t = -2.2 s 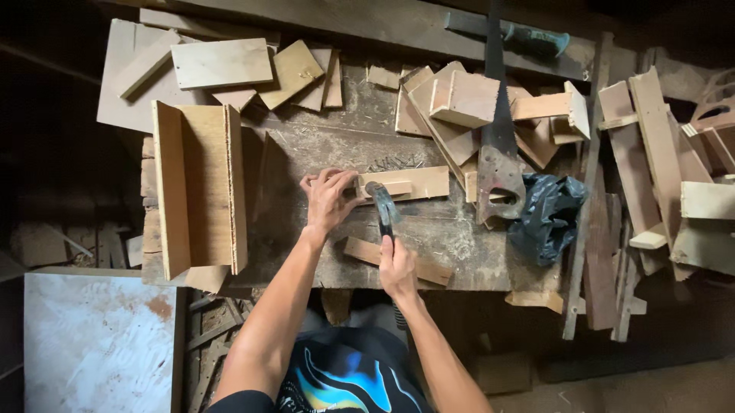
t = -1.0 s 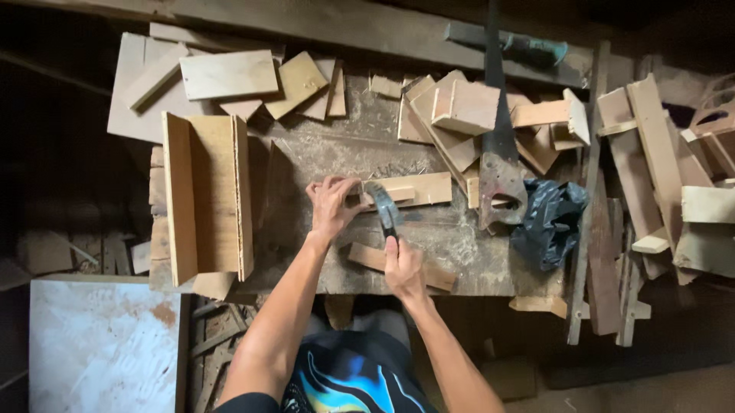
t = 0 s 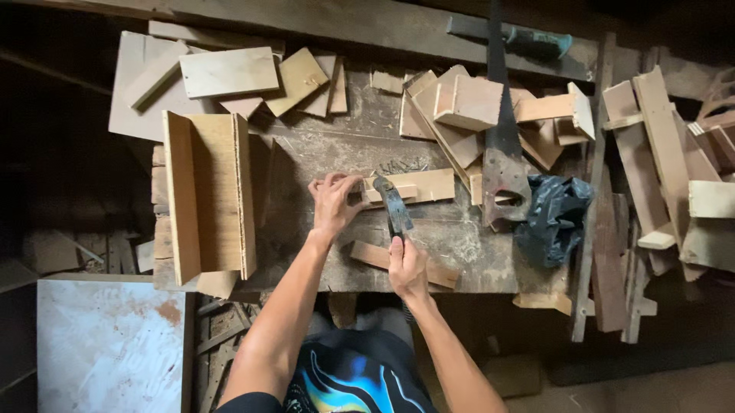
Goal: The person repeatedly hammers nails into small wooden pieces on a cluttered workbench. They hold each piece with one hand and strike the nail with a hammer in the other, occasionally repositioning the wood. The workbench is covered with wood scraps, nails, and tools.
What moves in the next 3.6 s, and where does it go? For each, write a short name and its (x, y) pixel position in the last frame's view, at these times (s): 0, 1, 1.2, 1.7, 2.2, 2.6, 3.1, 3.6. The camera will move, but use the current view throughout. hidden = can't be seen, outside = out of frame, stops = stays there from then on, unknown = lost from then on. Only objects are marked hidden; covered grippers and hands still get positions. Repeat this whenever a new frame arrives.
claw hammer with black handle: (395, 215) (387, 224) (386, 224) (381, 224) (386, 220) (402, 217) (385, 221) (383, 222)

